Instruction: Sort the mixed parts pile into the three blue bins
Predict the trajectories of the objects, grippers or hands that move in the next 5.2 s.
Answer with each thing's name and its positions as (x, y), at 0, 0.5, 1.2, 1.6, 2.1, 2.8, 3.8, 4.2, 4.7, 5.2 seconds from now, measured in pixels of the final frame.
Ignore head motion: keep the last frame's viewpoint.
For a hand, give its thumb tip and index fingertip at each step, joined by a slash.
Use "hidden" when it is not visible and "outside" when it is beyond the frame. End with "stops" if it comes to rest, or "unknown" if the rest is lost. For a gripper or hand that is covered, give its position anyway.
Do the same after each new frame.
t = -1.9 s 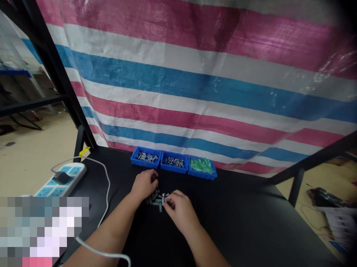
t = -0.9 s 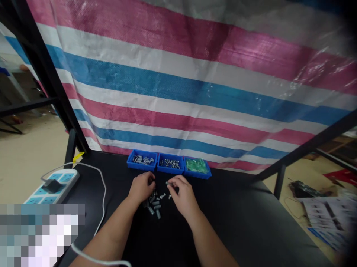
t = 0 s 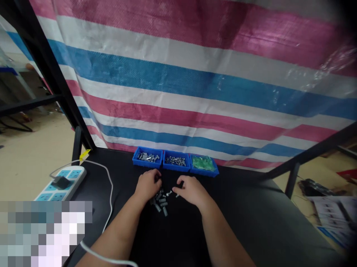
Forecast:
left hand: (159, 180)/(161, 176) (159, 181)/(161, 178) (159, 181)/(161, 178) (159, 181)/(161, 177) (159, 181)/(161, 177) (159, 179)/(161, 177) (158, 179)/(160, 176) (158, 174)/(160, 175) (159, 171)/(159, 176) (161, 175)/(160, 177)
right hand: (174, 188)/(177, 185) (176, 202)/(172, 202) (166, 202)/(163, 200) (171, 159)/(170, 158) (166, 172)/(163, 170) (166, 199)/(163, 198) (165, 153)/(165, 150) (162, 174)/(162, 174) (165, 202)/(159, 203) (164, 217)/(163, 211)

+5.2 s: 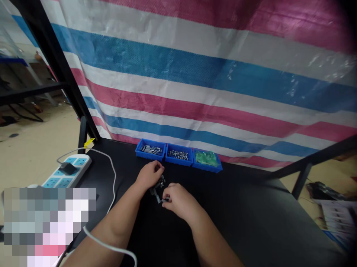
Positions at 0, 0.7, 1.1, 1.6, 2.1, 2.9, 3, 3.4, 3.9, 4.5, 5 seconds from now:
gray metal spacer: (166, 200) (172, 151) (162, 152) hidden hidden hidden hidden hidden hidden hidden hidden
gray metal spacer: hidden hidden hidden hidden hidden hidden hidden hidden (166, 174) (169, 145) hidden
left hand: (163, 168)/(162, 169) (163, 171)/(162, 168) (160, 163)/(161, 167) stops
right hand: (165, 207)/(164, 202) (171, 152)/(171, 150) (163, 154)/(162, 152) (166, 181)/(164, 178) (159, 187)/(158, 188) (164, 188)/(159, 187) (163, 186)/(159, 186) (164, 184)/(160, 183) (170, 175)/(166, 174) (172, 147)/(171, 145) (168, 166)/(168, 164)

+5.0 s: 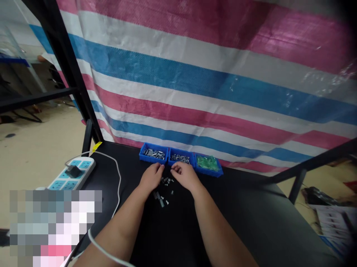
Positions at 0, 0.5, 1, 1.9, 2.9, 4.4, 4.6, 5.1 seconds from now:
left hand: (163, 165)/(163, 171) (164, 168)/(164, 172) (159, 174)/(164, 171) (160, 171)/(163, 169) (156, 163)/(156, 161) (153, 206)/(157, 201) (153, 207)/(157, 202) (151, 205)/(154, 199)
right hand: (172, 170)/(171, 168) (178, 165)/(177, 162) (170, 177)/(167, 175) (170, 172)/(170, 172) (169, 180)/(164, 176) (185, 157)/(183, 153) (183, 150)/(181, 147) (167, 154)/(165, 153)

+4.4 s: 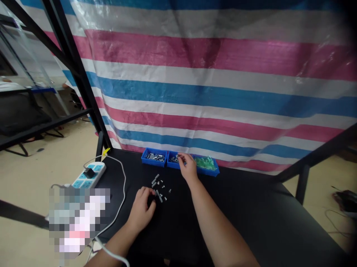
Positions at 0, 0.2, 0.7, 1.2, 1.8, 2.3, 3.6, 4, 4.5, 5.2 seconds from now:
gray metal spacer: (157, 177) (157, 177) (157, 177) (157, 177) (157, 177) (157, 177) (157, 176) (157, 169) (157, 159) hidden
left hand: (152, 201)/(155, 196) (152, 201)/(155, 197) (151, 200)/(153, 194) (151, 199)/(153, 193) (153, 200)/(155, 193) (151, 200)/(154, 193) (158, 175)/(158, 174) (158, 173)/(159, 173) (158, 161)/(157, 157) (157, 182)/(159, 179)
right hand: (180, 158)/(177, 154) (179, 152)/(177, 150) (164, 156)/(162, 155) (169, 192)/(168, 190) (172, 188)/(169, 186) (173, 188)/(171, 187) (172, 189)/(171, 189) (175, 178)/(173, 178) (168, 180)/(163, 175) (169, 179)/(165, 178)

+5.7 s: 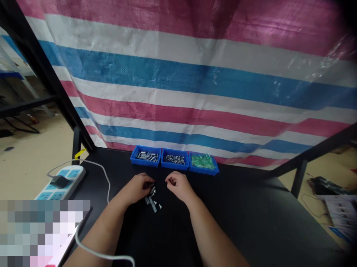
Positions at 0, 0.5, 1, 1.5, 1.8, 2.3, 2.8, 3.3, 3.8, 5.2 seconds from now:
small silver screw: (160, 206) (160, 206) (160, 206) (160, 206) (160, 206) (160, 206) (160, 206) (160, 206) (160, 206) (175, 164)
gray metal spacer: (147, 200) (147, 200) (147, 200) (147, 200) (147, 200) (147, 200) (147, 200) (147, 200) (146, 210) hidden
left hand: (150, 187)/(156, 183) (152, 170)/(151, 167) (152, 184)/(156, 179) (152, 194)/(155, 191) (153, 179)/(157, 178) (152, 166)/(154, 161) (148, 202)/(156, 202) (152, 162)/(153, 159) (140, 199)/(147, 192) (149, 213)/(160, 204)
right hand: (169, 183)/(166, 182) (162, 186)/(158, 177) (160, 194)/(158, 193) (172, 172)/(173, 162) (159, 197)/(155, 195) (162, 193)/(159, 192) (169, 176)/(169, 167) (163, 193)/(161, 192) (170, 181)/(168, 180) (173, 168)/(178, 161)

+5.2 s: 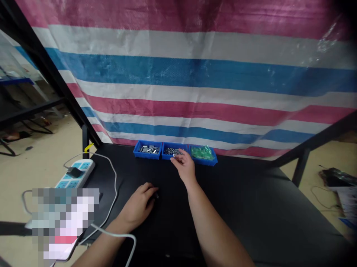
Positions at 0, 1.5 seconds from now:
left hand: (152, 198)/(161, 190) (152, 251)/(158, 249)
right hand: (173, 159)/(177, 153) (169, 171)/(169, 171)

